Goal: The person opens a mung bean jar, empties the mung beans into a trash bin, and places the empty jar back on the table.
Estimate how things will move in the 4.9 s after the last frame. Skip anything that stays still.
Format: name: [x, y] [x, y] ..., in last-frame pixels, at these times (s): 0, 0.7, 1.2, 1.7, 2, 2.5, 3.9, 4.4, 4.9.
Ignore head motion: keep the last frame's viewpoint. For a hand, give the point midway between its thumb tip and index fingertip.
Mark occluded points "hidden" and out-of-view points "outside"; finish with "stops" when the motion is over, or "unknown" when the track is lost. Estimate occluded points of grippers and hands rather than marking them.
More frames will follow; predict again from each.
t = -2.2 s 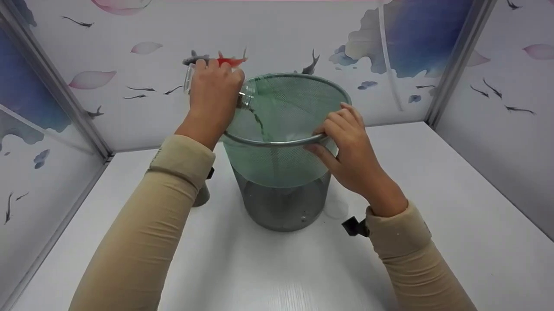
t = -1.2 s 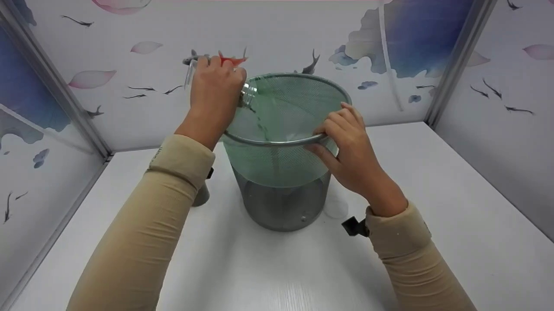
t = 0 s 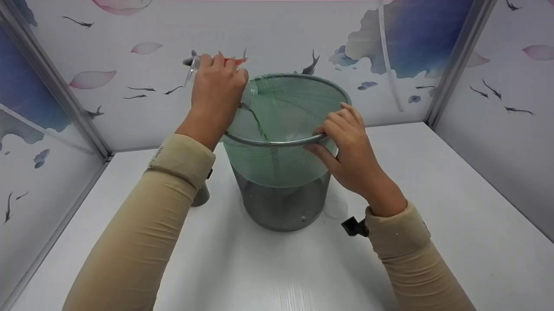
clear open glass jar: [222, 83] [223, 82] [224, 81] [224, 81] [225, 80] [226, 80] [230, 80] stops
left hand: [235, 85] [235, 85] [235, 87] [235, 86] [235, 88] [236, 89] [242, 91] [241, 93] [248, 86]

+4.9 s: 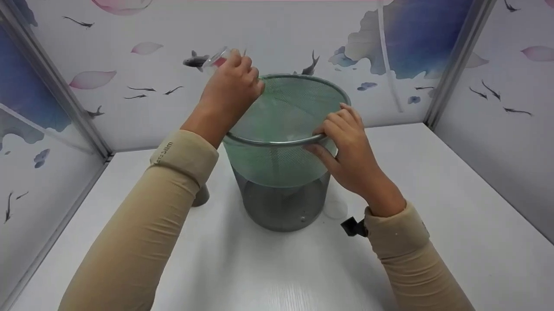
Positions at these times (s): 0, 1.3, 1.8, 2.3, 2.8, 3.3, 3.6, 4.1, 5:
clear open glass jar: [232, 79] [195, 79] [172, 122] [186, 163] [207, 186] [220, 200] [223, 204] stops
left hand: [248, 86] [207, 87] [195, 115] [202, 154] [222, 180] [234, 195] [237, 198] [239, 201] [198, 169]

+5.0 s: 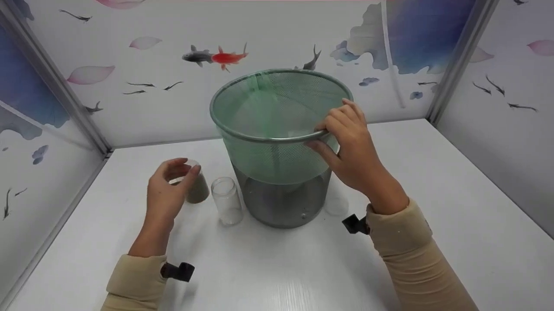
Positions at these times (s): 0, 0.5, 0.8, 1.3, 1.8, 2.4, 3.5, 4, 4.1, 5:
lidded jar of mung beans: [194, 182] [194, 182] [191, 181] [192, 180] [186, 183] [174, 194] [214, 223] [250, 229] [253, 232] [256, 236]
left hand: [198, 165] [187, 172] [194, 172] [200, 171] [193, 173] [183, 184] [230, 211] [267, 221] [270, 223] [273, 228]

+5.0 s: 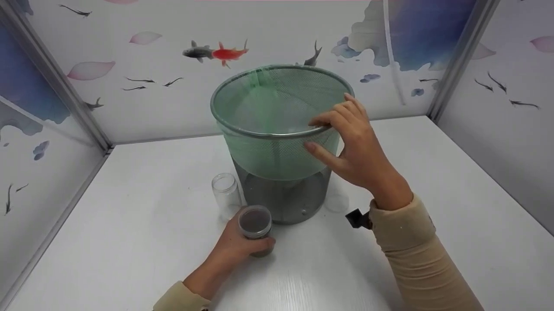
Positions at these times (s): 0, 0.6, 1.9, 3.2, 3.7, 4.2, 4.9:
right hand: [313, 135] [288, 185] [256, 222] [253, 223] [253, 225] [255, 225] [258, 224]

